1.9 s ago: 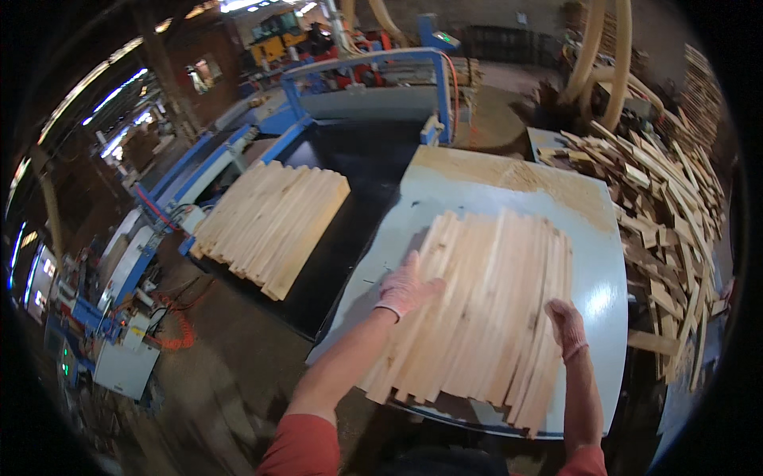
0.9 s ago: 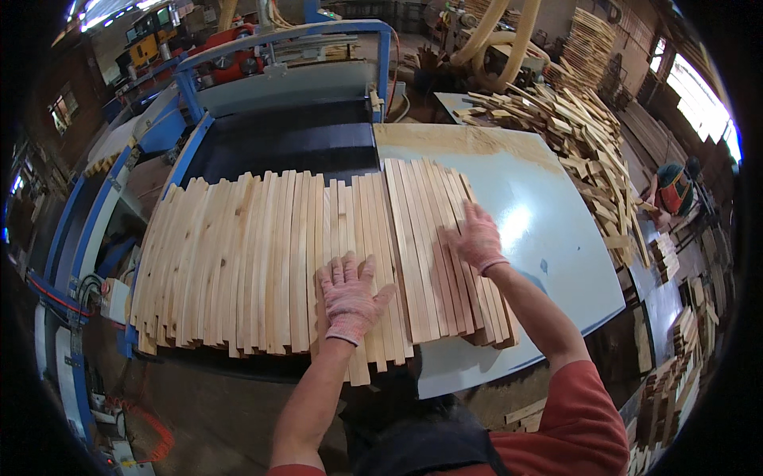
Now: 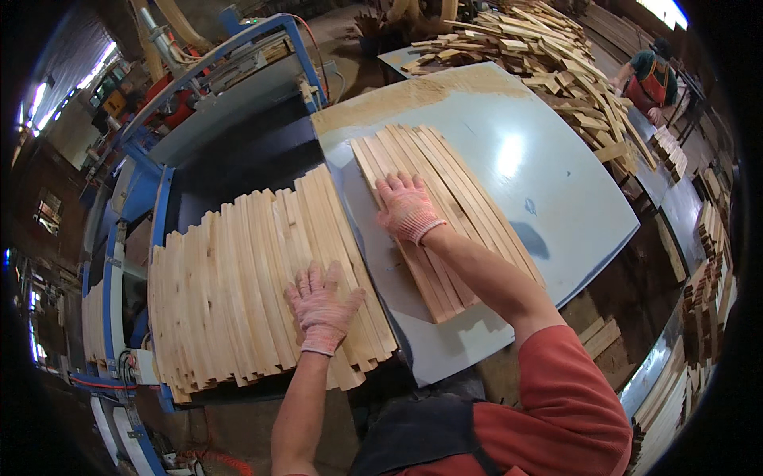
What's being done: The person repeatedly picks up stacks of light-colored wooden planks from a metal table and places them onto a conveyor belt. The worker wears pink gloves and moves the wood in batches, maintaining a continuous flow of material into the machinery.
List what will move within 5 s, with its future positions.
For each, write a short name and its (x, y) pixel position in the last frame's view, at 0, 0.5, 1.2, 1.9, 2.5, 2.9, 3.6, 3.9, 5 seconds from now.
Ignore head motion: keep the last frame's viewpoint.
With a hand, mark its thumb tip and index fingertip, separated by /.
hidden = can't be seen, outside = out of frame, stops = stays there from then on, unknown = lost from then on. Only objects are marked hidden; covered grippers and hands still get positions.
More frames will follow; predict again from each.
left hand: (359, 292)/(331, 263) (214, 345)/(193, 331) (150, 363)/(132, 359) (274, 412)/(291, 403) (319, 414)/(340, 406) (398, 420)/(409, 411) (540, 400)/(537, 395) (577, 383)/(572, 382) (647, 390)/(644, 390)
right hand: (380, 212)/(379, 180) (357, 247)/(366, 244) (399, 226)/(398, 199) (399, 234)/(399, 219) (361, 409)/(360, 386) (468, 427)/(471, 425) (520, 437)/(518, 435) (511, 448)/(505, 449) (619, 471)/(612, 475)

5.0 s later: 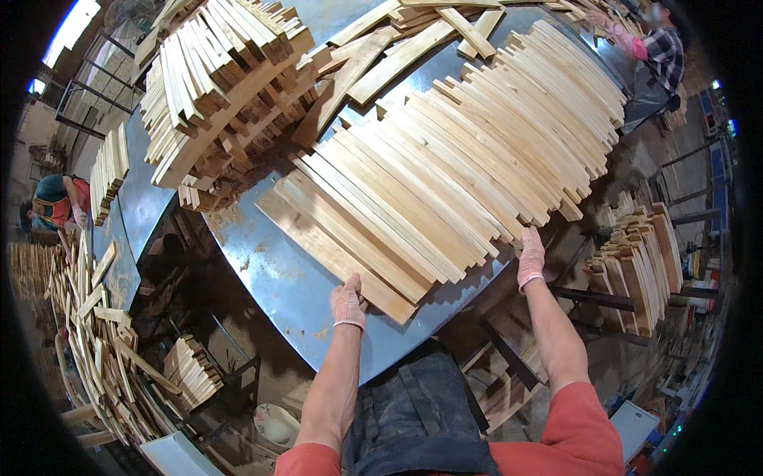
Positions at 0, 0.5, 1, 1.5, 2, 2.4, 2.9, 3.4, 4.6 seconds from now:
batch of light wooden slats: (384, 220) (408, 202) (417, 196) (396, 211) (388, 205) (375, 200) (354, 252) (276, 389) outside
left hand: (354, 273)/(352, 284) (367, 262)/(364, 268) (367, 254)/(362, 252) (357, 261)/(338, 262) (335, 268)/(322, 264) (335, 257)/(315, 253) (327, 303)/(329, 293) (294, 405)/(287, 385) outside
right hand: (525, 230)/(530, 226) (520, 232)/(525, 229) (517, 233)/(521, 231) (547, 221)/(551, 220) (499, 217)/(500, 214) (462, 172)/(458, 168) (452, 238)/(448, 235) (406, 307)/(420, 302) (172, 444)/(175, 440)

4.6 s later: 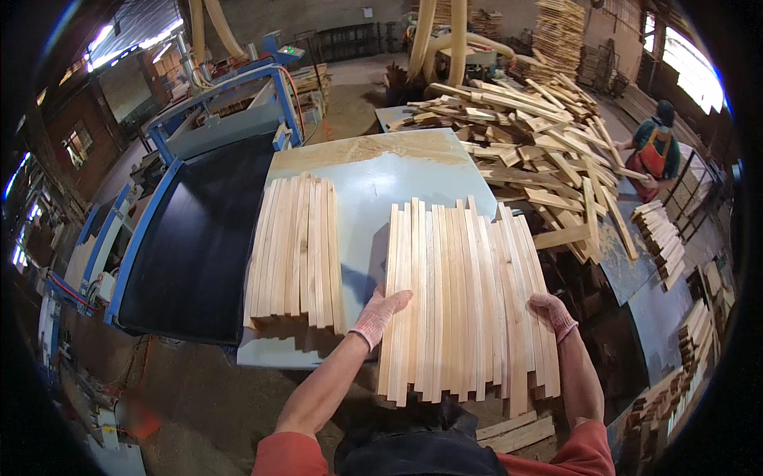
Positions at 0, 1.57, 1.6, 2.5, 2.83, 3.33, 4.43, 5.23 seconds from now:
bundle of pale wooden slats: (296, 252) (175, 264) (170, 264) (142, 255) hidden hidden hidden hidden
batch of light wooden slats: (465, 300) (239, 264) (231, 264) (194, 272) (182, 249) hidden hidden hidden
left hand: (407, 295)/(397, 289) (174, 266)/(163, 261) (169, 268)/(159, 262) (131, 269)/(123, 265) (143, 238)/(140, 227) (345, 350)/(359, 345) (557, 372)/(554, 369) (617, 340)/(612, 340)
right hand: (534, 299)/(527, 296) (302, 253)/(300, 258) (290, 253)/(289, 259) (196, 265)/(212, 268) (196, 315)/(204, 317) (372, 428)/(369, 416) (504, 446)/(493, 448) (612, 377)/(612, 377)

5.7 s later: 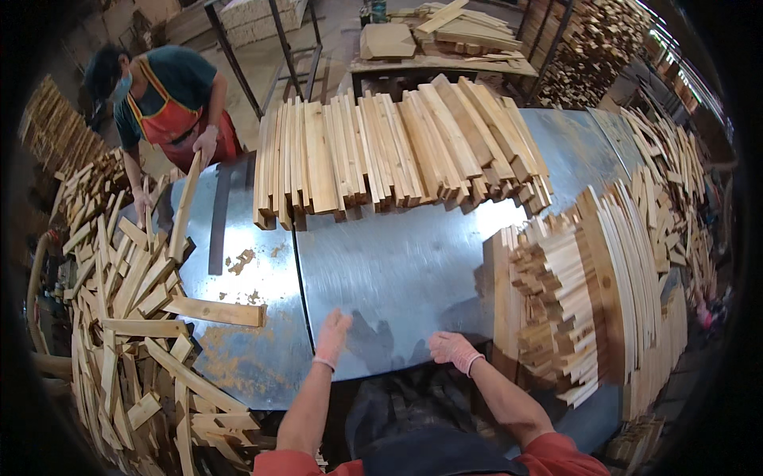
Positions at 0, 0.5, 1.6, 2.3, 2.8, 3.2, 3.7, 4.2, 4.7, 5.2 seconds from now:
batch of uneven wooden slats: (352, 155) (356, 151) (347, 170) (378, 305) (393, 321) (431, 362) (420, 333) (403, 327) (374, 306) (379, 318)
single wide wooden plank: (320, 157) (320, 157) (314, 179) (337, 328) (359, 350) (492, 306) (604, 291) (598, 285) stops
left hand: (351, 318)/(342, 311) (297, 220)/(286, 216) (304, 246)/(291, 236) (344, 406)/(322, 391) (372, 371)/(364, 360) (497, 406)/(487, 366) (424, 396)/(420, 390) (307, 368)/(286, 356) (310, 339)/(291, 327) (310, 343)/(313, 338)
right hand: (435, 340)/(432, 344) (405, 203)/(425, 190) (401, 228)/(423, 198) (438, 382)/(467, 347) (424, 382)/(435, 349) (497, 366)/(501, 345) (611, 313)/(620, 296) (520, 327)/(538, 293) (446, 292)/(452, 278) (436, 312)/(433, 307)

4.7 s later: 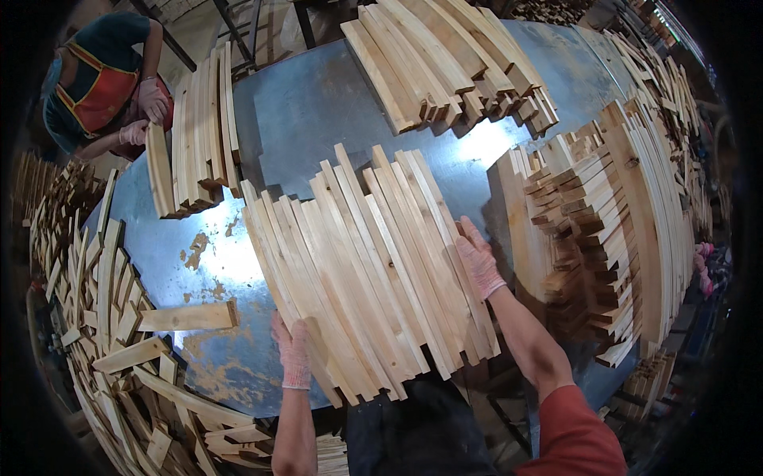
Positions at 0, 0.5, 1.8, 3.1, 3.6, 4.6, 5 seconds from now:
batch of uneven wooden slats: (370, 274) (378, 289) outside outside outside hidden outside
left hand: (299, 323)/(275, 311) (299, 330)/(302, 322) outside outside outside outside unknown
right hand: (456, 241)/(460, 222) (447, 269)/(442, 261) outside outside outside unknown

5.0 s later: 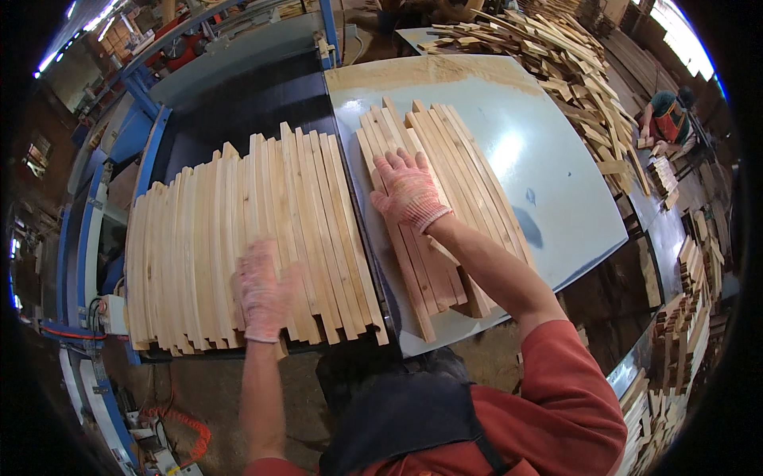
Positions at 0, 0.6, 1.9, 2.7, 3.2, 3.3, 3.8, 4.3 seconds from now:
single brownish knotty plank: hidden (340, 231) (300, 239) (360, 148) (379, 188) (386, 193) (550, 22) hidden
left hand: (296, 269)/(268, 240) (217, 261)/(207, 241) (233, 150)/(228, 154) (116, 308)/(103, 308) (124, 286)/(116, 275) (132, 285)/(126, 270) (276, 285)/(278, 267) (334, 283)/(337, 260)
right hand: (379, 193)/(382, 157) (376, 321)/(360, 280) (360, 305)/(363, 279) (443, 288)/(440, 298) (412, 330)/(402, 299) (395, 349)/(384, 315) (536, 51)/(524, 55) (474, 177)/(477, 163)

